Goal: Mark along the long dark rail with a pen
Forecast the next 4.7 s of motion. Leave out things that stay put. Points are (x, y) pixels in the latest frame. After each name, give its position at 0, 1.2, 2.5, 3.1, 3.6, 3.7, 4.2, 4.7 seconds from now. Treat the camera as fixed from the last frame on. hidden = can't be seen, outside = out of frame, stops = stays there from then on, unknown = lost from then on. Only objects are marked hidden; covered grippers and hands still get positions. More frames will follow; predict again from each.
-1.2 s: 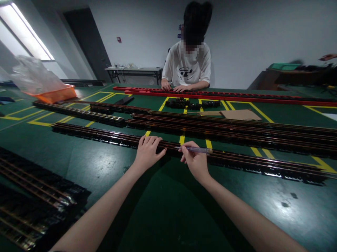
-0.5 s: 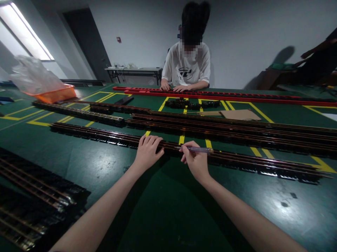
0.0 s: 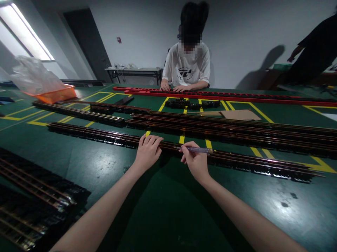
long dark rail with copper strips: (172, 148) (167, 147) (163, 147) (158, 146) (156, 145) stops
purple pen: (196, 150) (196, 150) (197, 150) (197, 150) (198, 150) (198, 150) (199, 150) (203, 149)

